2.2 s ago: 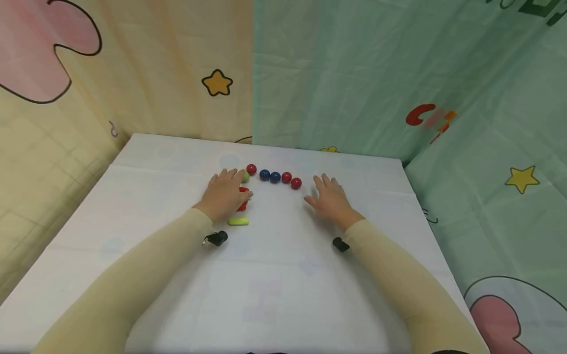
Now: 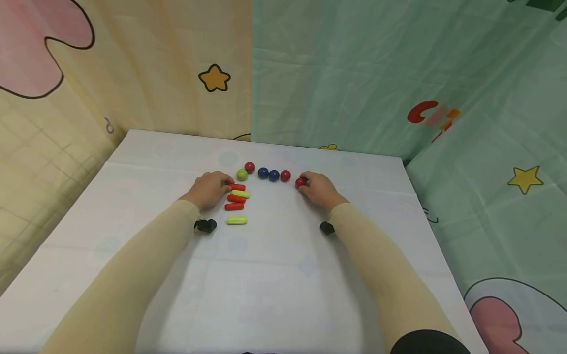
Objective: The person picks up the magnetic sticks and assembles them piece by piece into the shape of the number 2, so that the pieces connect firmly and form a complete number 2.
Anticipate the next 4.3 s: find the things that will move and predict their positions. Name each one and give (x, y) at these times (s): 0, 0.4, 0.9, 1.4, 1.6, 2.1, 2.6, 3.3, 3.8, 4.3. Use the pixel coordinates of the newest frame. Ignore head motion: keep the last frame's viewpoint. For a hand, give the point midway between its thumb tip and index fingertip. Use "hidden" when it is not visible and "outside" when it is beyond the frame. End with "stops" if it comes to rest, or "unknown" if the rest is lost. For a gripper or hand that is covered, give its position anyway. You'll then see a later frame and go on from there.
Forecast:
red magnetic stick: (237, 187) (236, 184) (243, 183) (253, 183) (258, 184) (271, 185) (281, 186) (290, 188) stops
left hand: (230, 188) (227, 185) (236, 184) (246, 184) (250, 184) (263, 186) (273, 186) (283, 188) stops

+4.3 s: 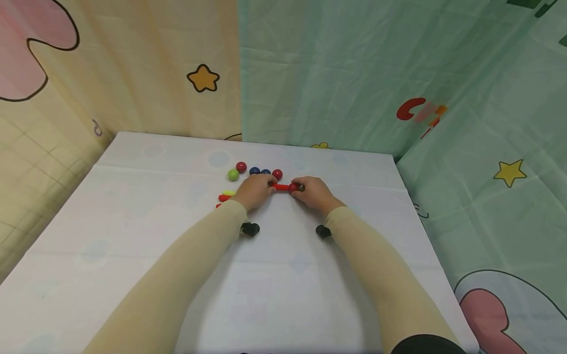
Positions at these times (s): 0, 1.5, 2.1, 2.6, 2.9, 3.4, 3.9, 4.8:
red magnetic ball: (294, 187) (305, 187) stops
red magnetic stick: (282, 187) (292, 187) stops
green magnetic ball: (233, 175) (234, 174) (232, 174) (232, 174) (232, 174) (233, 176) (242, 180) (259, 185)
left hand: (274, 187) (234, 172) (230, 174) (230, 174) (230, 174) (231, 177) (240, 181) (258, 184)
right hand: (290, 189) (303, 188) stops

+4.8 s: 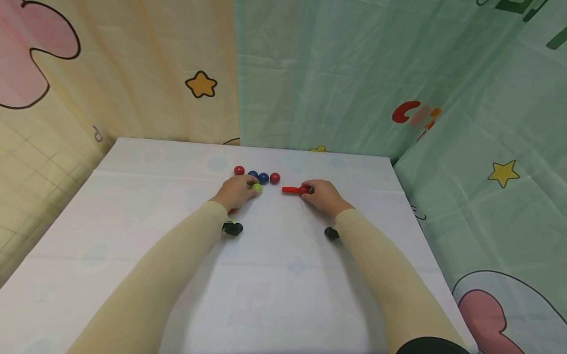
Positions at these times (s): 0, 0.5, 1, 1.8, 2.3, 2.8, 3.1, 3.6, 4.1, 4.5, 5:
green magnetic ball: (257, 189) (268, 190) (276, 190) (276, 190) (276, 191) (275, 190) (274, 189) (274, 189) (273, 189) stops
left hand: (256, 188) (267, 190) (275, 190) (276, 190) (275, 190) (274, 189) (273, 189) (269, 189) (249, 188) (232, 192) (226, 196)

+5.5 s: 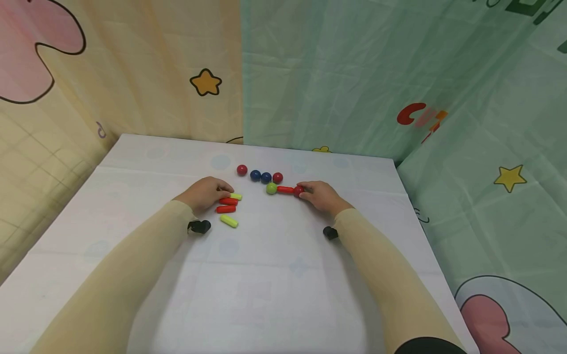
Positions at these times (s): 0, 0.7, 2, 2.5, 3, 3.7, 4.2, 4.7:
yellow-green magnetic stick: (235, 196) (235, 196) (238, 194) (240, 193) (246, 190) (265, 195) (280, 199) (288, 199)
left hand: (228, 195) (228, 195) (233, 193) (236, 193) (241, 192) (263, 195) (276, 201) (287, 201)

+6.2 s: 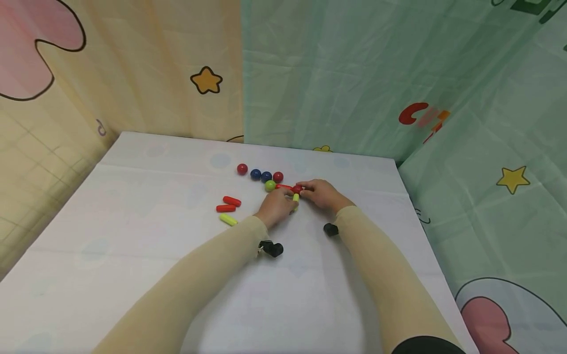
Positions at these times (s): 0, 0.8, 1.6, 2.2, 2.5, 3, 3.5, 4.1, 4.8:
left hand: (293, 200) (295, 201) (295, 202) (295, 204) (295, 203) (277, 182) (244, 165) (241, 169) (236, 172)

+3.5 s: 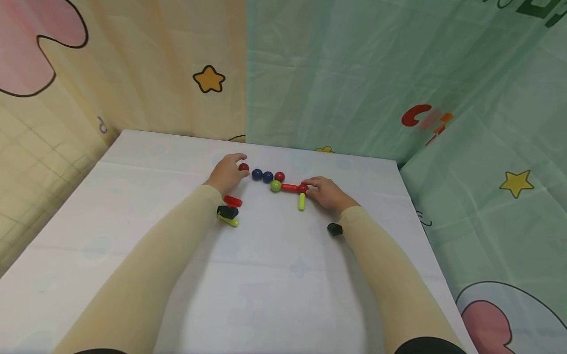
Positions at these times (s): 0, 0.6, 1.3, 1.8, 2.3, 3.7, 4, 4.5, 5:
red magnetic ball: (244, 168) (244, 168) (240, 172) (239, 172) (240, 172) (245, 177) (253, 182) (271, 197) (280, 205)
left hand: (245, 165) (242, 168) (237, 172) (237, 172) (237, 172) (243, 179) (251, 183) (271, 198) (279, 206)

